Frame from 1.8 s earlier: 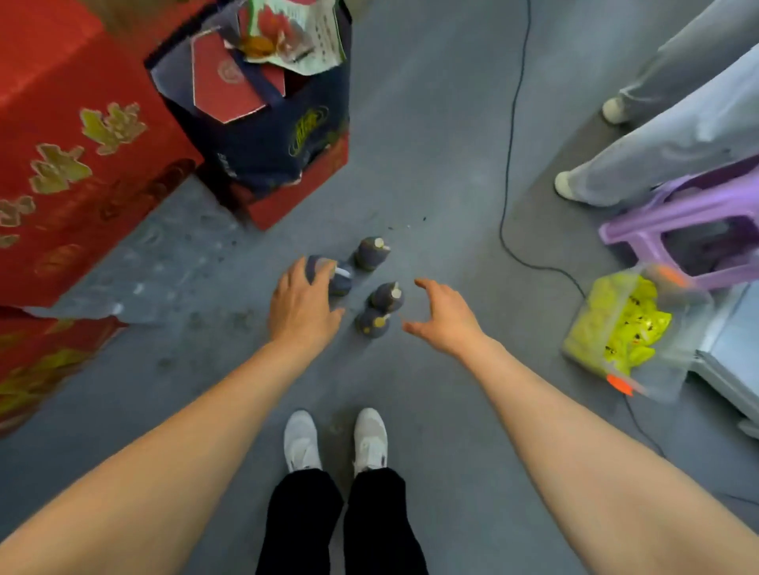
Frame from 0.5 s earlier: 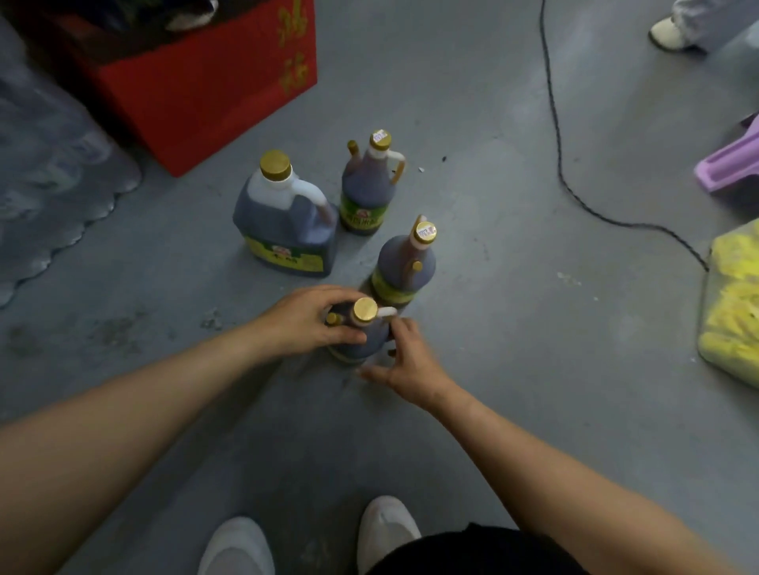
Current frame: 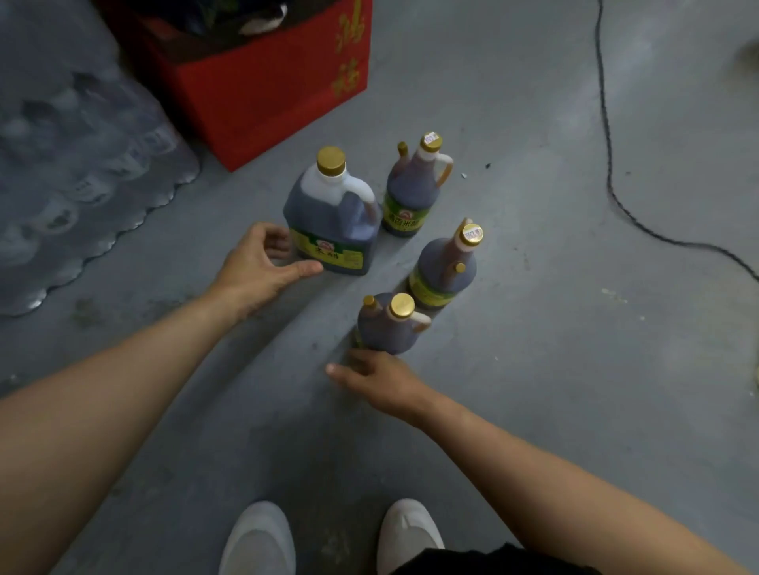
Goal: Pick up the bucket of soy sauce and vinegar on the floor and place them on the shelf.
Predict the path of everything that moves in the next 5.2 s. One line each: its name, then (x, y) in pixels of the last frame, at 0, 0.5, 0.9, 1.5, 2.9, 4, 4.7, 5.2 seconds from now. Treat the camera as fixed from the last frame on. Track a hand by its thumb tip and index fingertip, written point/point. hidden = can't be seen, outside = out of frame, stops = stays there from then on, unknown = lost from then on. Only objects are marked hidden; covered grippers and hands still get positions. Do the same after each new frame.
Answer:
large rice vinegar jug with gold cap and green-yellow label: (332, 219) (332, 219) (336, 220) (276, 250) (254, 251) outside hidden hidden
left hand: (320, 268)/(290, 238) (324, 211)/(295, 156) (347, 192)/(332, 165) (274, 195)/(271, 186) (240, 225)/(231, 202) outside unknown
right hand: (326, 367)/(342, 368) (299, 328)/(342, 289) (300, 308)/(341, 283) (284, 310)/(344, 275) (255, 291)/(278, 275) outside unknown

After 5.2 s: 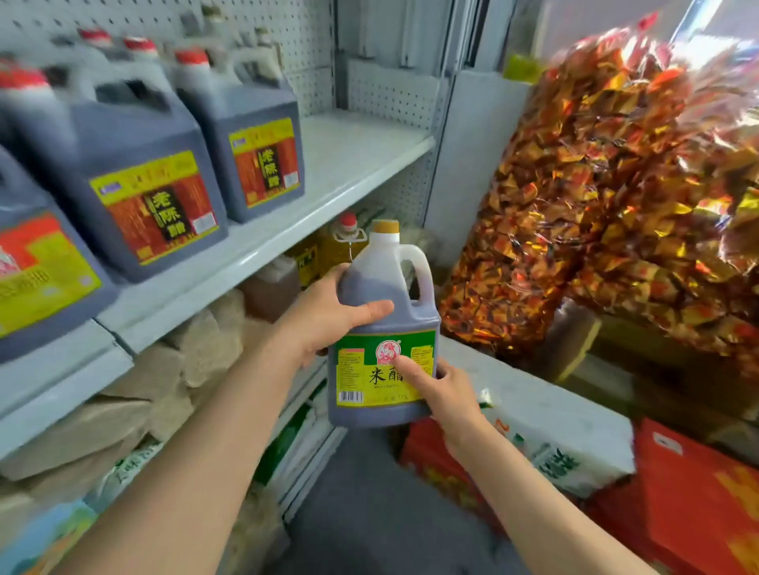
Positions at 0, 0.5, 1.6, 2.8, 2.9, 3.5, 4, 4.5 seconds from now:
large rice vinegar jug with gold cap and green-yellow label: (383, 334) (355, 148) (309, 91) (282, 61) (281, 75) (281, 75) hidden hidden
left hand: (394, 304)/(368, 271) (368, 122)/(330, 104) (299, 80)/(252, 47) (288, 79)/(236, 54) (302, 84)/(249, 67) (435, 240)/(417, 213) (627, 439)/(628, 383) outside
right hand: (393, 362)/(395, 360) (371, 180)/(369, 184) (307, 127)/(302, 125) (300, 118)/(294, 128) (313, 123)/(313, 131) (452, 258)/(466, 230) (686, 495)/(724, 445) outside

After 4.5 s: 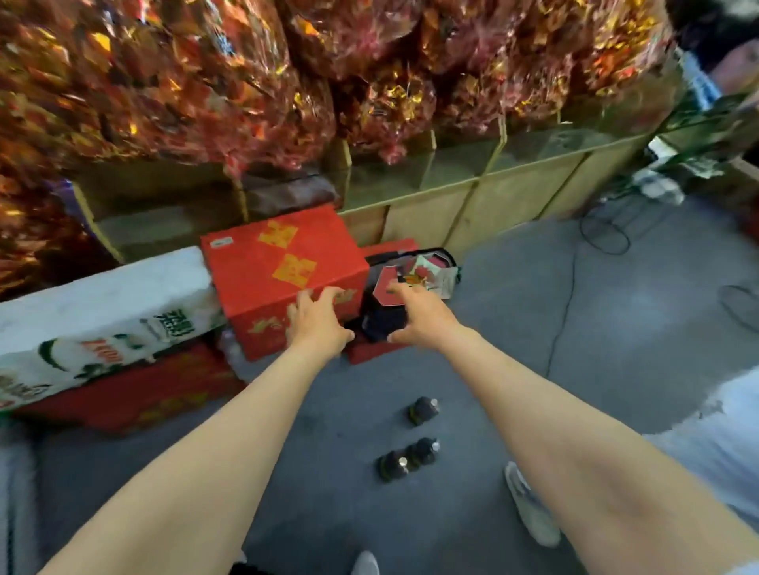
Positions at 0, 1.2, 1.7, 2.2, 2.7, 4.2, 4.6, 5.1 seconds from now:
small spouted vinegar bottle with gold cap: (394, 465) (394, 465) (405, 453) (400, 467) (393, 454) (212, 430) outside outside
left hand: (350, 332)/(339, 291) (391, 468)/(392, 444) (394, 473)/(402, 452) (396, 472)/(406, 459) (392, 437)/(395, 432) (253, 385)/(252, 384) outside outside
right hand: (385, 342)/(390, 290) (406, 490)/(422, 475) (388, 481)/(405, 463) (382, 478)/(403, 460) (382, 463)/(399, 447) (266, 449)/(277, 430) outside outside

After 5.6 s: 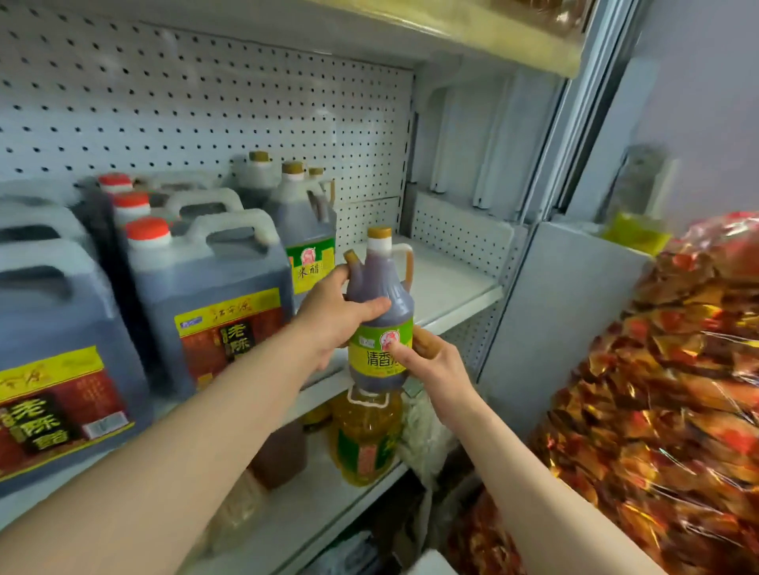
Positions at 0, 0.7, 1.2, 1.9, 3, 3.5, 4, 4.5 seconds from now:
small spouted vinegar bottle with gold cap: (379, 318) (388, 240) (368, 222) (355, 215) (351, 217) (351, 217) hidden hidden
left hand: (388, 298)/(366, 265) (391, 231)/(367, 212) (372, 215)/(345, 200) (359, 207)/(333, 199) (391, 300)/(374, 271) outside/(480, 518) unknown
right hand: (390, 344)/(388, 329) (392, 255)/(392, 253) (370, 233)/(368, 233) (358, 249)/(367, 226) (409, 326)/(412, 305) outside unknown

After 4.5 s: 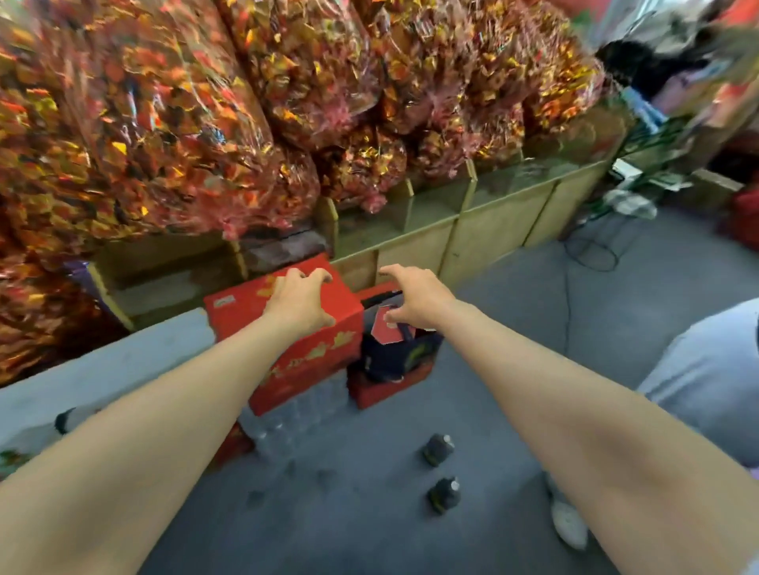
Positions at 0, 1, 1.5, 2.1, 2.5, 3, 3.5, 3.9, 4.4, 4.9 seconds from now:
small spouted vinegar bottle with price sticker on cap: (444, 494) (444, 494) (444, 494) (444, 494) (450, 493) (442, 492) (443, 497) (424, 508) (399, 467) (271, 411)
left hand: (334, 323)/(328, 280) (471, 379)/(468, 342) (472, 445)/(465, 419) (453, 504)/(445, 484) (458, 501)/(451, 484) (450, 495)/(450, 482) (449, 491)/(450, 478) (435, 475)/(433, 482) (395, 421)/(395, 432) (260, 386)/(253, 381)
right hand: (384, 318)/(382, 270) (510, 392)/(519, 350) (511, 461)/(522, 431) (463, 519)/(475, 498) (451, 514)/(467, 491) (437, 526)/(453, 498) (436, 514)/(450, 486) (424, 529)/(427, 508) (406, 485)/(402, 470) (270, 433)/(273, 416)

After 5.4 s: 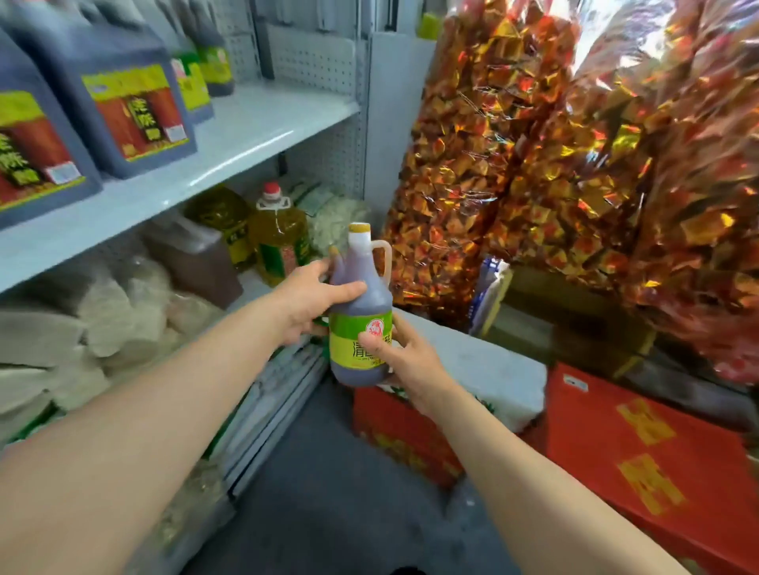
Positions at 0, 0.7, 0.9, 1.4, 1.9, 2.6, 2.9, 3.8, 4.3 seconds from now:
small spouted vinegar bottle with price sticker on cap: (361, 314) (261, 66) (254, 60) (249, 50) (242, 47) (242, 41) (238, 34) hidden hidden
left hand: (367, 283)/(352, 258) (270, 58)/(243, 46) (261, 55)/(235, 44) (250, 46)/(220, 29) (241, 43)/(216, 28) (245, 50)/(225, 54) (275, 81)/(250, 76) (407, 228)/(422, 185) outside
right hand: (361, 336)/(365, 312) (268, 103)/(269, 93) (259, 88)/(259, 84) (254, 71)/(264, 73) (247, 71)/(257, 75) (259, 81)/(271, 82) (293, 100)/(303, 97) (452, 264)/(489, 221) outside

